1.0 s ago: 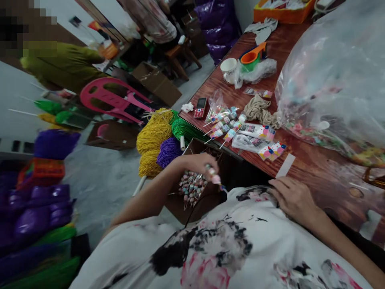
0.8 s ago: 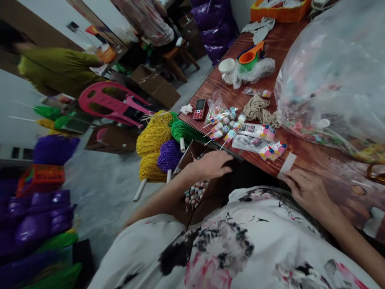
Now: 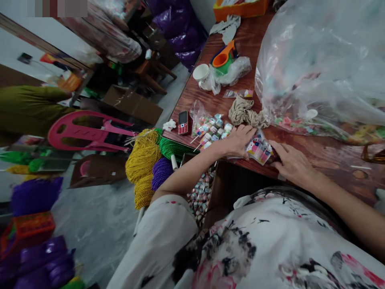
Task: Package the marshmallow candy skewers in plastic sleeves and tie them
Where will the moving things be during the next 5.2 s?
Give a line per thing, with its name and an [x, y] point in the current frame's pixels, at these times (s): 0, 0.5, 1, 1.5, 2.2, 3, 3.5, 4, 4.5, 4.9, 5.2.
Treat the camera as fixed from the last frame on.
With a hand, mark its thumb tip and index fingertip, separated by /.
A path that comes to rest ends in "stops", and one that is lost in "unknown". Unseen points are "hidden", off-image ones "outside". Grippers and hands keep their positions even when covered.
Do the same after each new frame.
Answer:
stack of printed plastic sleeves: [257, 148] [258, 150] [262, 154] [320, 147] [348, 152] [358, 146] stops
pastel marshmallow skewer: hidden hidden hidden hidden outside outside outside outside outside [377, 163] [344, 155]
left hand: [249, 159]/[257, 132] [251, 160]/[254, 137] [248, 159]/[249, 147] [295, 149]/[300, 142] [328, 163]/[340, 144] [316, 147]/[319, 146] [317, 146]/[316, 145] [315, 142]/[315, 142] [321, 141]/[314, 142] [324, 144]/[312, 144] [331, 150]/[320, 149]
right hand: [275, 161]/[268, 143] [269, 159]/[265, 138] [289, 161]/[290, 140] [361, 165]/[375, 128] [374, 174]/outside outside outside unknown

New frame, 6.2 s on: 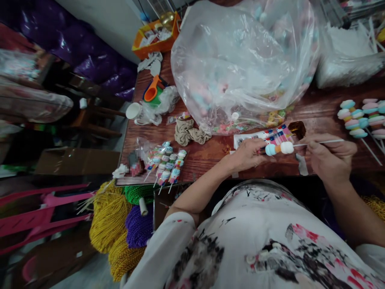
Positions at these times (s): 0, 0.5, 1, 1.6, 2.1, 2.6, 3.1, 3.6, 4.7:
stack of printed plastic sleeves: [267, 137] [264, 149] [266, 149] [270, 153] [270, 153] [270, 153] [270, 153] [272, 143] [260, 144]
pastel marshmallow skewer: [277, 149] [272, 138] [276, 140] [279, 133] [268, 140] [268, 141] [268, 142] [251, 123] [256, 155]
left hand: [274, 162]/[269, 154] [258, 162]/[255, 124] [256, 143]/[254, 140] [273, 148]/[267, 138] [274, 148]/[267, 137] [274, 155]/[268, 145] [273, 154]/[269, 140] [263, 124]/[258, 124] [236, 161]/[236, 146]
right hand: [308, 145]/[305, 143] [298, 131]/[299, 131] [298, 147]/[297, 142] [305, 129]/[303, 125] [290, 133]/[288, 133] [292, 138]/[287, 134] [284, 132]/[281, 133] [257, 159]/[247, 148] [275, 157]/[272, 154]

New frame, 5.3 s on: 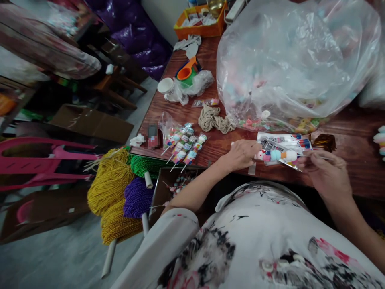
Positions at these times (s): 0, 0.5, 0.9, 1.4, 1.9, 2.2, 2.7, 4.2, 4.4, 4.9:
pastel marshmallow skewer: [280, 156] [275, 157] [276, 161] [273, 161] [270, 161] [272, 155] [270, 144] [264, 148] [261, 148] [272, 144]
printed clear plastic sleeve: [274, 157] [272, 159] [265, 160] [259, 159] [259, 158] [265, 152] [254, 129] [254, 135] [255, 128] [261, 134]
left hand: [254, 157]/[258, 153] [271, 168]/[264, 159] [264, 167]/[266, 160] [259, 163]/[265, 158] [263, 166]/[262, 164] [255, 153]/[260, 150] [264, 134]/[257, 113] [252, 112]/[255, 135] [260, 120]/[260, 140] [252, 113]/[261, 121]
right hand: [308, 158]/[306, 155] [305, 168]/[301, 163] [308, 166]/[304, 162] [301, 168]/[295, 164] [302, 175]/[291, 164] [291, 164]/[288, 171] [288, 163]/[284, 169] [277, 162]/[275, 168] [271, 163]/[271, 170] [287, 160]/[283, 157]

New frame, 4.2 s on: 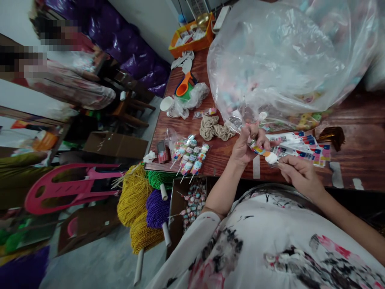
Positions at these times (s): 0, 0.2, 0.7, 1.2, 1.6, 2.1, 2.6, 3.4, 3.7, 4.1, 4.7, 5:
pastel marshmallow skewer: [263, 153] [259, 153] [271, 147] [264, 146] [258, 144] [259, 148] [259, 146] [254, 139] [266, 146] [271, 160] [275, 156] [286, 161]
printed clear plastic sleeve: [251, 141] [250, 135] [258, 139] [255, 139] [253, 141] [250, 144] [251, 141] [251, 138] [266, 146] [269, 163] [273, 159] [287, 166]
left hand: [245, 119]/[252, 140] [252, 127]/[258, 144] [246, 119]/[256, 126] [251, 128]/[262, 133] [249, 125]/[257, 139] [231, 127]/[246, 134] [251, 132]/[264, 143] [279, 153]/[285, 157] [272, 165]/[273, 154] [275, 154]/[279, 148] [275, 149]/[275, 148] [286, 154]/[290, 155]
right hand: [279, 165]/[278, 171] [273, 166]/[274, 174] [289, 162]/[285, 159] [280, 156]/[285, 156] [277, 156]/[278, 157] [284, 164]/[275, 162] [276, 159]/[270, 160] [284, 150]/[278, 150] [300, 146]/[297, 152] [285, 141]/[285, 144] [279, 153]/[282, 151] [290, 151]/[282, 153]

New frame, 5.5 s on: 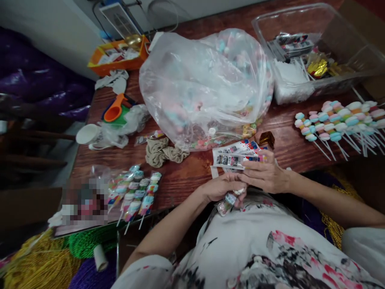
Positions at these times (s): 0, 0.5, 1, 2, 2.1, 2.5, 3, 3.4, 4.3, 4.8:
pastel marshmallow skewer: [230, 199] [233, 193] [231, 187] [228, 175] [230, 176] [232, 177] [245, 167] [240, 168] [235, 183] [230, 210]
printed clear plastic sleeve: [228, 202] [232, 195] [230, 189] [227, 179] [229, 179] [231, 180] [245, 168] [240, 168] [232, 187] [226, 209]
gold twist tie: hidden hidden hidden hidden hidden [267, 146] [253, 164] [242, 166] [242, 174] [248, 211]
left hand: [247, 187]/[244, 194] [245, 183]/[243, 190] [248, 167]/[244, 176] [235, 160]/[237, 165] [237, 160]/[238, 166] [238, 162]/[240, 169] [244, 162]/[247, 170] [241, 170]/[243, 176] [243, 172]/[241, 182] [243, 217]/[247, 215]
right hand: [251, 183]/[243, 184] [252, 181]/[240, 181] [271, 144]/[269, 147] [270, 141]/[269, 142] [266, 142]/[265, 145] [270, 141]/[268, 144] [255, 161]/[255, 166] [244, 167]/[253, 173] [243, 175]/[247, 177] [258, 211]/[249, 216]

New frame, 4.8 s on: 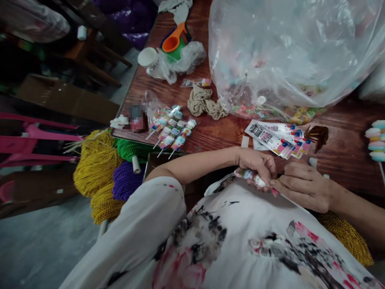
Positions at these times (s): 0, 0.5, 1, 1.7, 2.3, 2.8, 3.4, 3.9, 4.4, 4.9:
pastel marshmallow skewer: [257, 179] [257, 174] [277, 127] [254, 157] hidden hidden hidden hidden hidden hidden
printed clear plastic sleeve: [253, 177] [253, 170] [277, 122] [253, 157] hidden hidden hidden hidden hidden hidden
gold twist tie: [273, 189] [277, 171] [283, 151] [264, 155] hidden hidden hidden hidden hidden hidden
printed clear plastic sleeve: hidden hidden hidden hidden hidden hidden [276, 134] [262, 99] [271, 119] [283, 115]
left hand: [279, 191]/[275, 191] [263, 172]/[266, 159] [282, 159]/[281, 166] [252, 158]/[259, 152] [195, 181]/[202, 179] [267, 142]/[268, 143] [270, 138]/[271, 141] [271, 111]/[259, 112] [275, 123]/[264, 123] [289, 122]/[279, 122]

